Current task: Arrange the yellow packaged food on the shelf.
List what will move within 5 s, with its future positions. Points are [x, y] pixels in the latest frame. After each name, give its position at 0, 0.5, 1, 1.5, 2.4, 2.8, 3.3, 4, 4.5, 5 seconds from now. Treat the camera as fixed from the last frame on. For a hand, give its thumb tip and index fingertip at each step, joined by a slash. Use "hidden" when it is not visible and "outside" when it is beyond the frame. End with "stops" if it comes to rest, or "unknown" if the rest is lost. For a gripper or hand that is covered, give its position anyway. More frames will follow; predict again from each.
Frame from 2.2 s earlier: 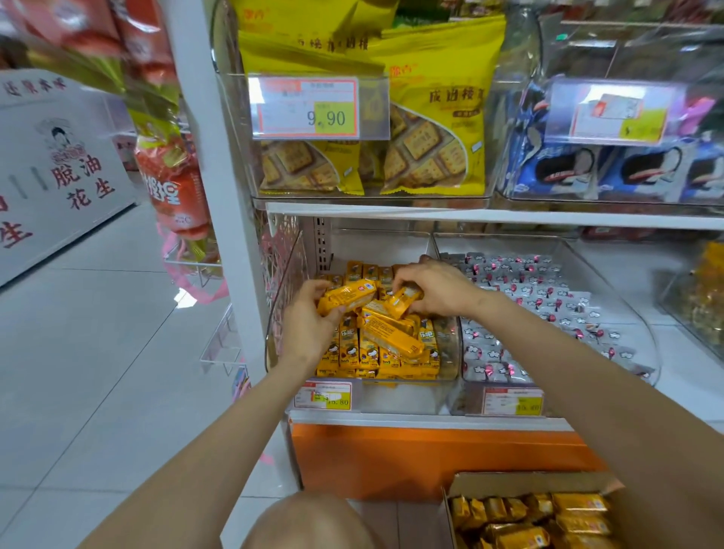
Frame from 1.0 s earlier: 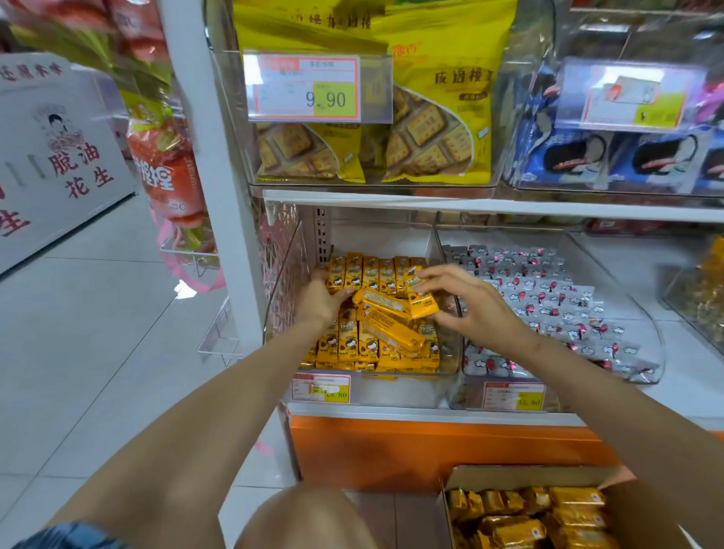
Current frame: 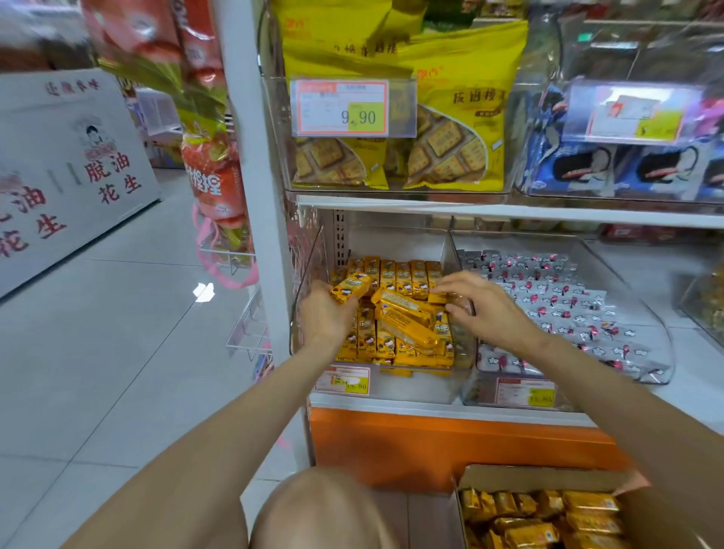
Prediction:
yellow snack packet: [352, 288] [361, 286] [338, 272] [337, 279] stops
yellow snack packet: [404, 304] [404, 304] [404, 304] [404, 304] [404, 312] [417, 322] [429, 324] [441, 325] stops
yellow snack packet: [407, 328] [407, 328] [407, 328] [407, 328] [407, 328] [393, 338] [404, 327] [418, 328] [420, 327] [423, 325]
left hand: [353, 290]/[330, 291] [363, 292]/[342, 286] [358, 338]/[339, 312] [364, 333]/[353, 317] [405, 348]/[417, 324] [388, 331]/[372, 326] [396, 337]/[375, 303] [412, 355]/[404, 305] [421, 355]/[425, 307] [435, 353]/[416, 307]
right hand: [446, 308]/[429, 290] [393, 296]/[371, 264] [351, 256]/[333, 251] [358, 262]/[331, 254] [405, 319]/[413, 308] [411, 335]/[420, 313] [410, 308]/[416, 293] [440, 305]/[420, 318] [450, 292]/[430, 292] [447, 296]/[433, 289]

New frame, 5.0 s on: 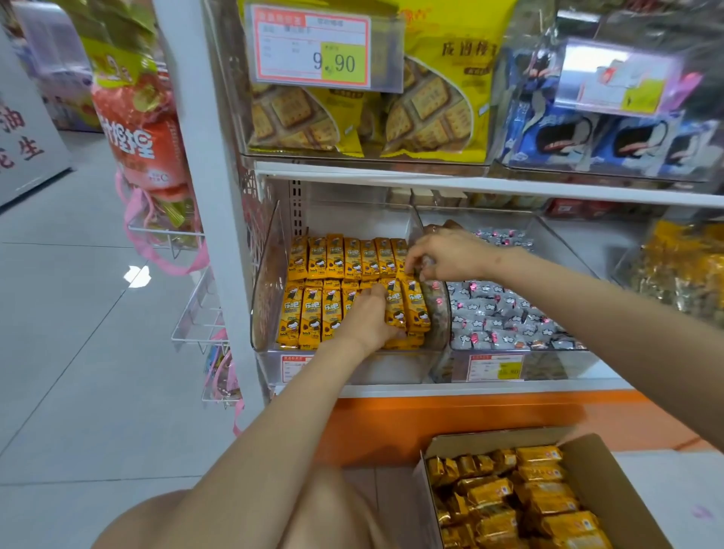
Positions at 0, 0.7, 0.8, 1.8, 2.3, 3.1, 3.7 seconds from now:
left hand: [407, 333]/[385, 287] [399, 332]/[385, 287] [398, 331]/[384, 288] [488, 512]/[487, 487] unknown
right hand: [417, 275]/[402, 268] [415, 337]/[403, 284] [414, 333]/[402, 281] [524, 528]/[508, 469] outside/[489, 518] [502, 500]/[488, 478] [502, 518]/[500, 496]

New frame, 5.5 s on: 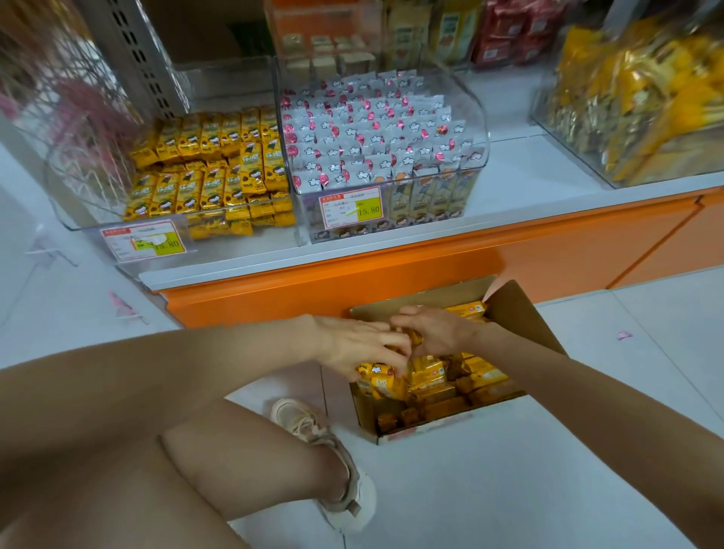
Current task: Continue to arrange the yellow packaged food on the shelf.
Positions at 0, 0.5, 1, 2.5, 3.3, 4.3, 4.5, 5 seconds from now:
yellow snack packet: hidden [429, 320] [404, 265] [52, 53] [112, 145] [172, 157] [170, 156] [181, 148]
yellow snack packet: hidden hidden [425, 303] [205, 172] [237, 121] [245, 112] [247, 113] [241, 138]
yellow snack packet: hidden hidden [269, 228] [215, 81] stops
yellow snack packet: hidden hidden [266, 268] [217, 119] stops
right hand: [405, 360]/[389, 331] [416, 332]/[408, 310] [409, 276]/[403, 246] [201, 127]/[191, 89] [242, 91]/[232, 83] [250, 109]/[240, 95] [255, 113]/[242, 96] [251, 117]/[235, 94]

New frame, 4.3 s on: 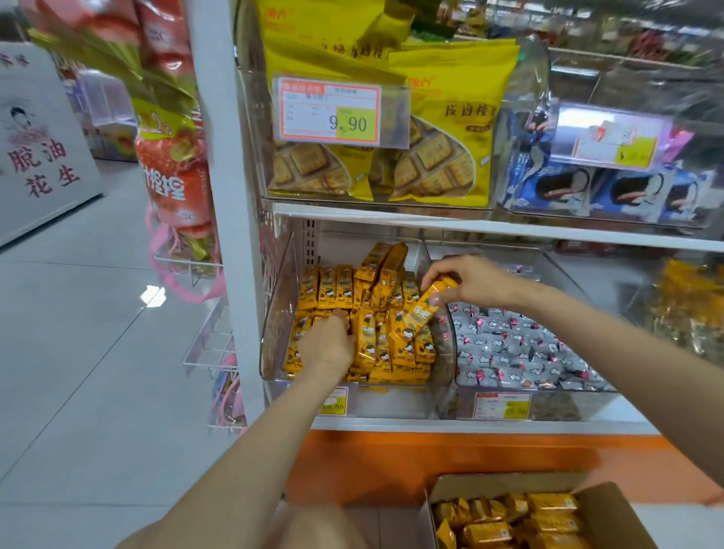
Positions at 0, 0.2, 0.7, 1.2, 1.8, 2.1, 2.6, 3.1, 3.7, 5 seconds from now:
yellow snack packet: [365, 336] [364, 335] [381, 335] [385, 340] stops
yellow snack packet: [425, 306] [427, 307] [415, 326] [352, 333] [366, 336] stops
yellow snack packet: [393, 264] [393, 264] [393, 264] [393, 264] [393, 264] [393, 264] [387, 286] [381, 307] [327, 319] hidden
yellow snack packet: [384, 291] [384, 291] [384, 291] [384, 291] [384, 291] [384, 291] hidden hidden [389, 285] [359, 292]
left hand: [350, 328]/[342, 322] [384, 355]/[358, 320] [389, 366]/[378, 321] [356, 346]/[338, 333] [375, 361]/[352, 335] [388, 365]/[353, 328] [386, 349]/[353, 326] [402, 303]/[373, 301] [329, 335]/[307, 322] [366, 325]/[345, 313]
right hand: [427, 302]/[421, 290] [430, 306]/[422, 290] [426, 307]/[419, 289] [392, 292]/[385, 278] [408, 290]/[401, 285] [408, 279]/[400, 266] [405, 278]/[384, 265] [397, 318]/[389, 301] [411, 285]/[402, 267] [363, 284]/[361, 279]

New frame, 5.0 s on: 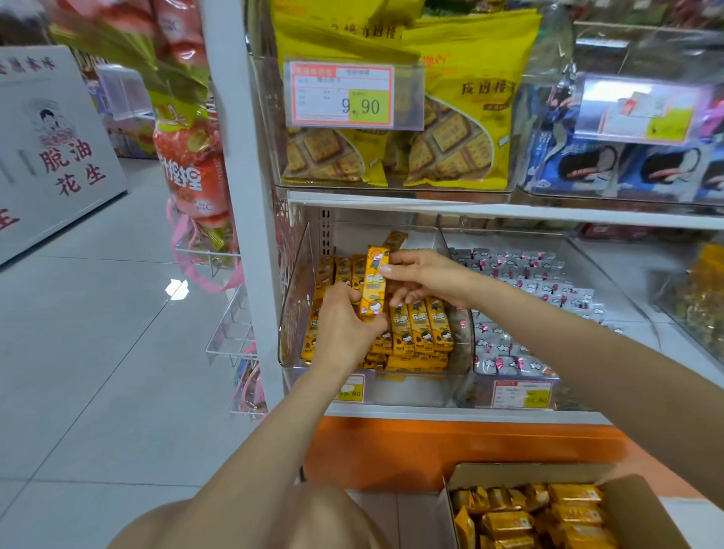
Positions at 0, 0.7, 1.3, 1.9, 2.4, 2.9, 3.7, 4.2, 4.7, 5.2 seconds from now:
yellow snack packet: [374, 281] [359, 321] [361, 324] [361, 329] [361, 333] [361, 333] [361, 333] [361, 333] hidden hidden
yellow snack packet: hidden [402, 279] [408, 262] [392, 283] [386, 286] [364, 313] [338, 317] [337, 335] stops
yellow snack packet: [393, 242] [393, 242] [393, 242] [393, 242] [393, 242] [393, 242] [383, 256] [337, 302] [315, 330] [311, 318]
left hand: [382, 314]/[361, 301] [365, 345]/[344, 348] [371, 340]/[351, 319] [398, 316]/[375, 303] [363, 304]/[338, 279] [409, 340]/[362, 302] [340, 332]/[319, 301] [314, 341]/[303, 320] [287, 346]/[286, 336] [296, 344]/[291, 333]
right hand: [378, 272]/[377, 268] [411, 280]/[394, 265] [412, 271]/[411, 251] [401, 273]/[405, 263] [403, 298]/[401, 277] [395, 296]/[397, 295] [392, 260]/[378, 246] [353, 299]/[324, 291] [341, 319]/[304, 305] [332, 358]/[334, 302]

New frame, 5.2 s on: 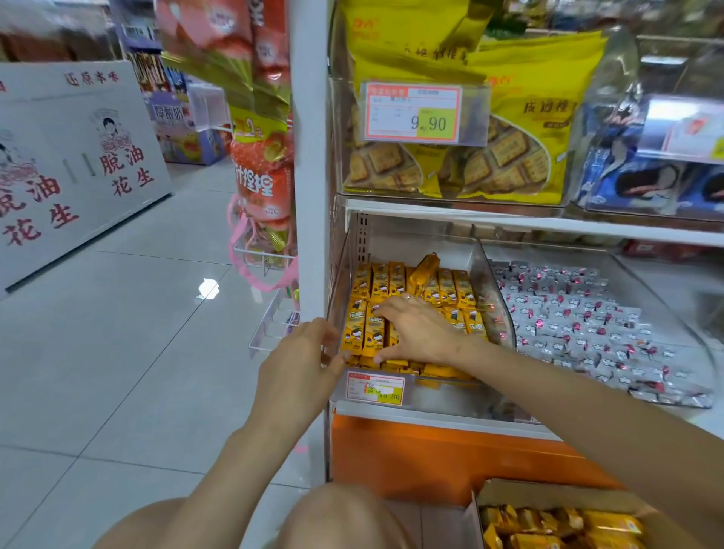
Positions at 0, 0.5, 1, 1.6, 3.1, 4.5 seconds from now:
yellow snack packet: [423, 272] [422, 274] [425, 279] [468, 302] [475, 303] [495, 278]
left hand: [344, 344]/[339, 333] [414, 346]/[412, 312] [408, 356]/[423, 320] [457, 334]/[437, 309] [446, 322]/[427, 311] [458, 299]/[450, 272]
right hand: [371, 361]/[373, 307] [450, 276]/[425, 256] [433, 287]/[417, 273] [472, 316]/[461, 292] [488, 290]/[489, 273] [503, 337]/[497, 314]

